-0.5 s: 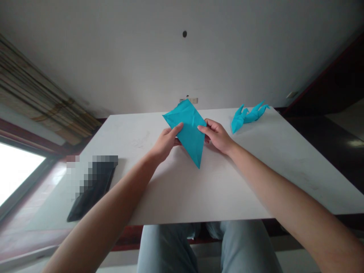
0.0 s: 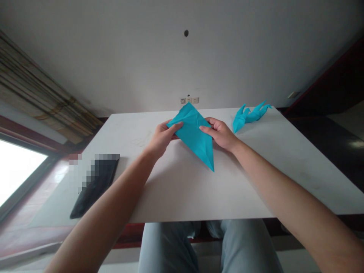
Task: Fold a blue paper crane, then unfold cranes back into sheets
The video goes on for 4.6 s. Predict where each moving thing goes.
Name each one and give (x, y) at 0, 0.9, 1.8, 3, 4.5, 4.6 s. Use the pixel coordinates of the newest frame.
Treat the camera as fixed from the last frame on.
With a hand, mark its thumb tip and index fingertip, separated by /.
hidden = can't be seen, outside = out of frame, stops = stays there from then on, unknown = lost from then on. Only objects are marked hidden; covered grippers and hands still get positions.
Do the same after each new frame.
folded blue paper sheet: (194, 133) (203, 140) (201, 152) (198, 123) (189, 126) (186, 125)
left hand: (186, 123)/(184, 125) (195, 137)/(189, 136) (199, 137)/(193, 143) (192, 127)/(189, 134) (192, 130)/(190, 124) (189, 131)/(189, 123)
right hand: (198, 127)/(198, 126) (203, 127)/(201, 126) (194, 134)/(201, 139) (211, 110)/(213, 117) (196, 130)/(200, 125) unknown

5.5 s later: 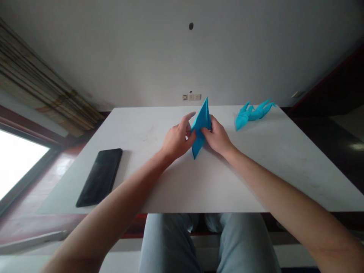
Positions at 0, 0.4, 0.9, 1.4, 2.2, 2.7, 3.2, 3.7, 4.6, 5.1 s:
folded blue paper sheet: (201, 127) (199, 131) (200, 133) (200, 132) (195, 129) (199, 132) (198, 138) (202, 143) (200, 145) (195, 136)
left hand: (193, 133)/(195, 114) (188, 133)/(190, 124) (187, 134)/(192, 124) (186, 132)/(190, 128) (190, 133)/(195, 122) (194, 141)/(198, 119) (193, 138)/(198, 121) (198, 153)/(201, 130) (200, 152)/(194, 131) (193, 115)/(188, 125)
right hand: (198, 128)/(199, 121) (205, 128)/(203, 124) (206, 127)/(201, 126) (204, 130)/(200, 121) (199, 135)/(199, 136) (201, 143)/(194, 143) (197, 145)/(188, 138) (217, 121)/(216, 126) (204, 138)/(210, 136) (200, 130)/(206, 133)

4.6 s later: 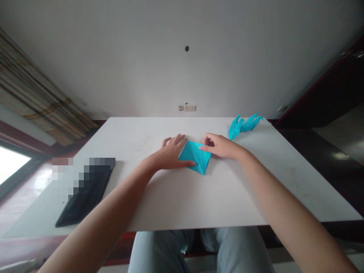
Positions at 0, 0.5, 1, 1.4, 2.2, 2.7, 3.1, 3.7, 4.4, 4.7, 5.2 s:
folded blue paper sheet: (196, 155) (190, 146) (194, 134) (192, 136) (194, 133) (194, 130) (195, 133) (192, 135) (192, 136) (188, 136) (188, 140)
left hand: (195, 163)/(190, 141) (188, 127)/(183, 136) (192, 136)/(187, 139) (193, 138)/(188, 134) (191, 136)/(187, 141) (183, 127)/(183, 133) (184, 142)/(185, 130) (189, 149)/(187, 130) (186, 138)/(185, 127) (182, 136)/(180, 131) (185, 141)/(181, 136)
right hand: (199, 148)/(205, 146) (195, 141)/(201, 144) (200, 130)/(207, 138) (197, 135)/(206, 141) (200, 131)/(209, 138) (207, 124)/(208, 135) (205, 127)/(202, 126) (201, 133)/(199, 132) (199, 136)/(199, 127) (200, 142)/(196, 132) (196, 139)/(201, 134)

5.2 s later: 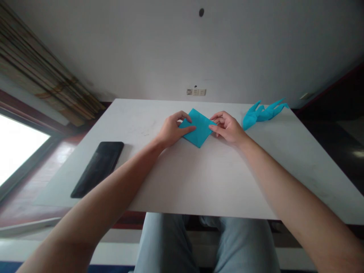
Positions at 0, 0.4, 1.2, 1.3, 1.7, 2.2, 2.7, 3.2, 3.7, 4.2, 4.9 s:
folded blue paper sheet: (198, 127) (198, 127) (199, 133) (200, 135) (200, 138) (202, 138) stops
left hand: (194, 128)/(190, 122) (195, 128)/(190, 124) (197, 135)/(194, 129) (197, 140)/(196, 130) (197, 144)/(204, 135) (199, 149)/(200, 144) (202, 147)/(196, 144) (199, 146)/(203, 136) (200, 150)/(203, 138) (198, 151)/(203, 134) (194, 142)/(193, 123)
right hand: (207, 127)/(212, 121) (207, 126)/(214, 121) (209, 123)/(214, 132) (212, 121)/(211, 132) (207, 136)/(209, 127) (211, 140)/(208, 138) (204, 134)/(205, 129) (206, 132)/(205, 131) (200, 146)/(200, 129) (209, 130)/(199, 124) (207, 141)/(205, 128)

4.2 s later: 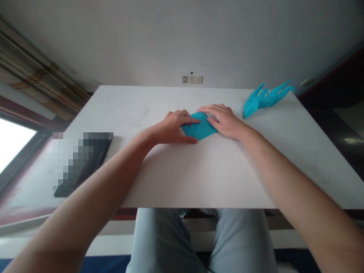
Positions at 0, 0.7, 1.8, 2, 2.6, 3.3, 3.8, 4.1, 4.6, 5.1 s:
folded blue paper sheet: (199, 127) (201, 128) (204, 132) (205, 132) (204, 133) (199, 134) (199, 135) (199, 135) (201, 116) (204, 106)
left hand: (195, 142)/(200, 123) (191, 132)/(189, 112) (193, 128)/(195, 124) (193, 128)/(194, 127) (191, 129)/(189, 126) (189, 123)/(179, 121) (187, 115)/(178, 120) (186, 112)/(179, 121) (196, 108)/(186, 114) (203, 110)/(198, 107)
right hand: (207, 119)/(195, 113) (204, 131)/(203, 117) (204, 123)/(204, 118) (208, 125)/(207, 123) (204, 131)/(208, 128) (198, 137)/(195, 125) (197, 138)/(197, 125) (198, 139)/(205, 130) (199, 118)/(210, 116) (204, 107)/(216, 108)

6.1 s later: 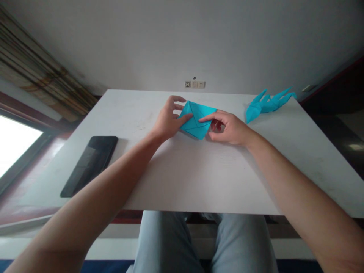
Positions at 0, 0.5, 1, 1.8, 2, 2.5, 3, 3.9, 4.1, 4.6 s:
left hand: (189, 116)/(185, 103) (197, 144)/(198, 131) (196, 127)/(191, 129) (197, 127)/(191, 126) (197, 127)/(194, 122) (195, 120)/(192, 130) (198, 134)/(193, 121) (189, 124)/(193, 118) (190, 124)/(191, 117) (199, 132)/(190, 126)
right hand: (206, 135)/(199, 123) (204, 137)/(205, 131) (203, 128)/(204, 128) (205, 129)/(206, 122) (203, 130)/(202, 120) (205, 125)/(197, 120) (203, 134)/(197, 121) (209, 129)/(202, 118) (209, 129)/(205, 119) (210, 122)/(213, 122)

